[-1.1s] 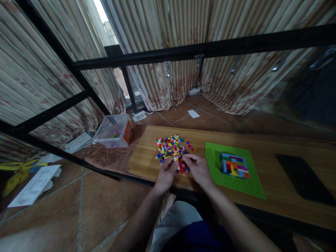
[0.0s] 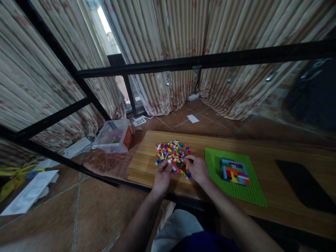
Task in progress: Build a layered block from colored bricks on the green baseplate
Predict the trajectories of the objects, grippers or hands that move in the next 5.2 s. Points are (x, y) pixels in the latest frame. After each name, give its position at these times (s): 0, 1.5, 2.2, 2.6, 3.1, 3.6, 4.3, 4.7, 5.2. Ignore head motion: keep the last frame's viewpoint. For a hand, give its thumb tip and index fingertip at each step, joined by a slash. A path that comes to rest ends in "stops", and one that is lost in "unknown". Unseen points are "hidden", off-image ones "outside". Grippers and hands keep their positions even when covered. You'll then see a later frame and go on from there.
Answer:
long white brick: hidden (176, 170) (181, 187) (174, 177) (188, 182) (187, 179) (184, 177) stops
small purple brick: hidden hidden hidden hidden hidden hidden hidden (190, 172) (251, 181)
left hand: (175, 162)/(174, 161) (180, 168)/(178, 168) (182, 184)/(181, 187) (177, 182)/(176, 181) (174, 182)/(177, 178) (161, 170)/(164, 165) (161, 167)/(159, 164) stops
right hand: (185, 159)/(183, 160) (190, 156)/(187, 159) (191, 162)/(189, 161) (190, 161)/(186, 158) (187, 182)/(185, 179) (188, 179)/(186, 171) (176, 173)/(175, 173) (189, 175)/(187, 175) (252, 182)/(247, 178)

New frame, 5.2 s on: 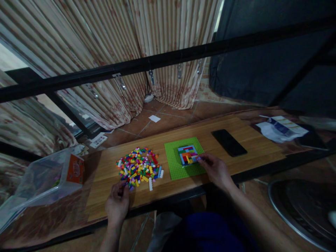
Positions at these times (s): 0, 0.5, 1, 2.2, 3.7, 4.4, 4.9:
left hand: (127, 185)/(126, 183) (127, 186)/(126, 183) (127, 186)/(126, 183) (127, 186)/(126, 182) (127, 185)/(126, 182) (128, 188)/(128, 183) (130, 192)/(128, 183)
right hand: (199, 160)/(197, 158) (190, 157)/(188, 157) (190, 155)/(188, 156) (191, 158)/(188, 159) (190, 156)/(195, 155) (165, 181)/(164, 183) (145, 184)/(142, 184)

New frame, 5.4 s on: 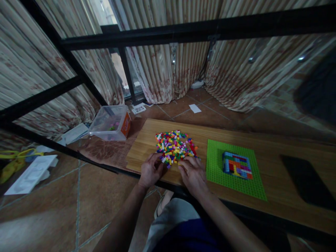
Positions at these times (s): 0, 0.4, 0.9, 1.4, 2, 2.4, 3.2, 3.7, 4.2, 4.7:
small lavender brick: hidden hidden hidden (189, 182) (244, 180) (243, 174) (236, 169) (235, 165) stops
small green brick: hidden hidden (172, 170) (187, 181) (184, 169) (183, 166) (182, 164) hidden hidden hidden
left hand: (162, 164)/(163, 156) (158, 165)/(161, 155) (173, 174)/(177, 168) (191, 185)/(191, 186) (187, 173)/(188, 170) (184, 169)/(183, 162) stops
right hand: (181, 166)/(178, 165) (167, 169)/(167, 168) (176, 171)/(174, 170) (193, 183)/(190, 185) (255, 185)/(248, 180) (249, 178)/(244, 175) (241, 171)/(240, 170) (238, 168)/(238, 168) stops

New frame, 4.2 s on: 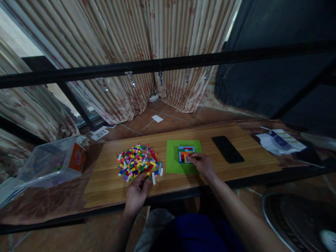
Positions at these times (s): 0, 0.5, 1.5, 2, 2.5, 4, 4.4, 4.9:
small lavender brick: (188, 157) (190, 156) (192, 163) hidden hidden hidden hidden hidden
left hand: (148, 179)/(147, 174) (149, 179)/(147, 174) (148, 180)/(148, 174) (148, 180)/(149, 174) (149, 183)/(150, 177) (122, 157)/(124, 153) (122, 160)/(123, 155) (113, 161)/(119, 164)
right hand: (189, 156)/(190, 157) (189, 158)/(191, 159) (199, 150)/(202, 151) (180, 148)/(183, 142) (183, 146)/(185, 142) (178, 154)/(181, 150) (178, 153)/(181, 151) (166, 168)/(162, 166)

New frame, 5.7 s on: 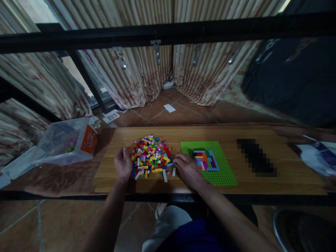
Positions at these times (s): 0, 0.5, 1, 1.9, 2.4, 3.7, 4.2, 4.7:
long white brick: (165, 176) (165, 176) (165, 176) (165, 176) (165, 176) (165, 176) (165, 176) (173, 172)
long light blue brick: (182, 166) (202, 162) (215, 158) (197, 155) (196, 156) stops
right hand: (175, 164)/(172, 165) (207, 167)/(202, 161) (218, 164)/(216, 159) (198, 157)/(196, 153) (197, 157)/(195, 153) (198, 162)/(201, 154) (179, 179)/(173, 174) (164, 179)/(164, 175)

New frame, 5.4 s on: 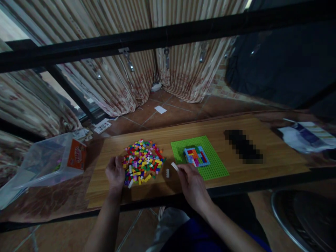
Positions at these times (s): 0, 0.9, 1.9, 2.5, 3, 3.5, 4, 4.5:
long white brick: (175, 167) (191, 147) stops
right hand: (180, 171)/(176, 168) (195, 147)/(191, 148) (191, 148)/(190, 151) (192, 150)/(190, 150) (181, 166)/(175, 166) (167, 174)/(164, 178) (163, 159)/(160, 161) (160, 155)/(160, 157)

